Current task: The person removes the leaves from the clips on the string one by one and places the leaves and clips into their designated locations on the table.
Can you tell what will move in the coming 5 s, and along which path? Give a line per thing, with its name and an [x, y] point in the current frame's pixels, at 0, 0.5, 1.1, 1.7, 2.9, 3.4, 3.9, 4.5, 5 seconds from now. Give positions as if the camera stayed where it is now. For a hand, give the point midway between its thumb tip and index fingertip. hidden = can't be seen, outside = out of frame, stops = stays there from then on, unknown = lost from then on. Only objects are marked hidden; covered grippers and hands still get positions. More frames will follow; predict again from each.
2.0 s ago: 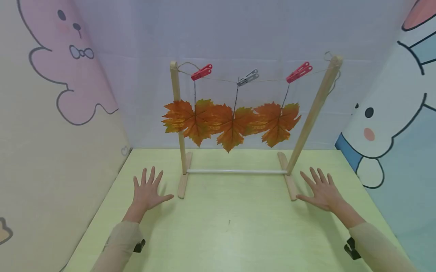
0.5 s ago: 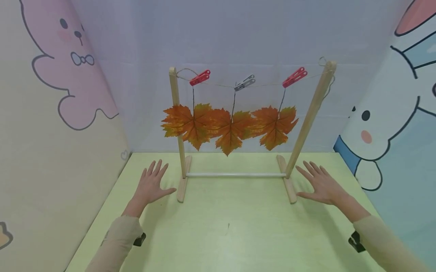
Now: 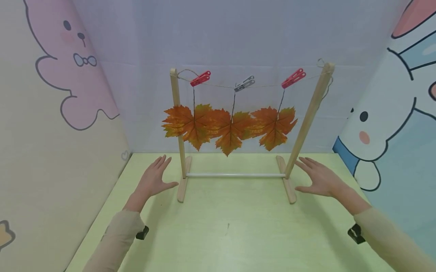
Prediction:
left hand: [172, 171] [173, 163] [177, 149] [183, 137] [191, 104] [192, 97] stops
right hand: [295, 175] [287, 167] [278, 152] [273, 143] [257, 130] [251, 125] [239, 115] [225, 101] [217, 83]

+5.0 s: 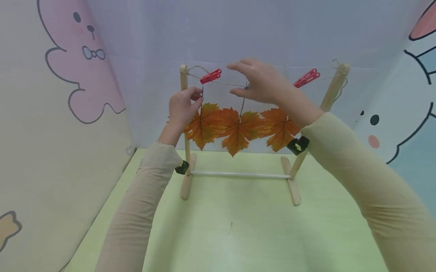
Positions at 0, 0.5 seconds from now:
right hand: [227, 81] [223, 73]

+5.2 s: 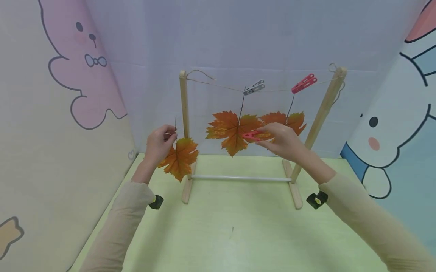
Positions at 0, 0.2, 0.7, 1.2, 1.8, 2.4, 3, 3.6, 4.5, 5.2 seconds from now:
orange maple leaf: [178, 157] [175, 161] [166, 176] [158, 189] [154, 201] [153, 206] [154, 209] [158, 211] [158, 213] [154, 215]
red clothespin: [252, 136] [256, 140] [263, 156] [271, 166] [275, 179] [275, 186] [276, 192] [278, 194] [278, 200] [277, 205]
left hand: [175, 133] [171, 136] [165, 148] [160, 158] [158, 168] [159, 173] [162, 180] [166, 183] [168, 188] [167, 196]
right hand: [256, 138] [259, 143] [266, 158] [274, 169] [278, 181] [277, 188] [279, 194] [282, 197] [281, 202] [280, 207]

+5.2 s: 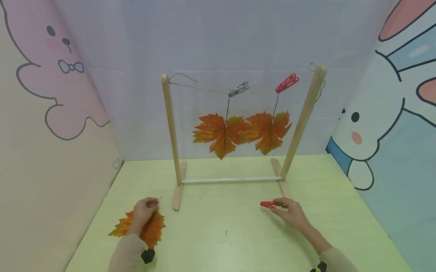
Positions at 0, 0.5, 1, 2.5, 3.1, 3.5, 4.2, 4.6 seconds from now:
left hand: [156, 204] [159, 204] [158, 202] [179, 200] [181, 201] [184, 197] [192, 178] [196, 162]
right hand: [271, 206] [271, 208] [271, 208] [271, 201] [271, 201] [272, 199] [271, 185] [267, 173]

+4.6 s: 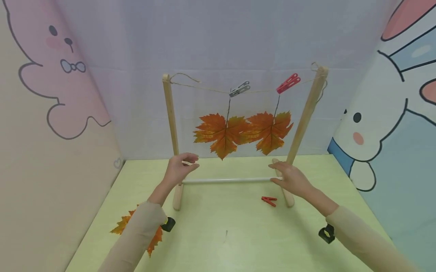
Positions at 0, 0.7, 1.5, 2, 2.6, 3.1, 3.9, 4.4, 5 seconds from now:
left hand: [197, 161] [207, 142] [221, 120] [228, 109] [230, 111] stops
right hand: [268, 174] [263, 156] [254, 130] [253, 125] [254, 112] [252, 95] [240, 86] [240, 92] [240, 92]

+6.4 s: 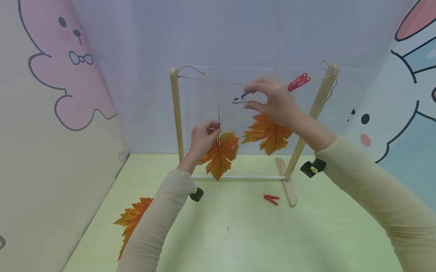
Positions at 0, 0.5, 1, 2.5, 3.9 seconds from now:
orange maple leaf: [219, 154] [216, 163] [214, 171] [204, 196] [201, 219]
gray clothespin: [243, 98] [249, 113] [255, 129] [267, 167] [271, 185]
left hand: [220, 128] [216, 135] [212, 143] [202, 166] [198, 184]
right hand: [243, 99] [248, 114] [256, 132] [267, 169] [270, 187]

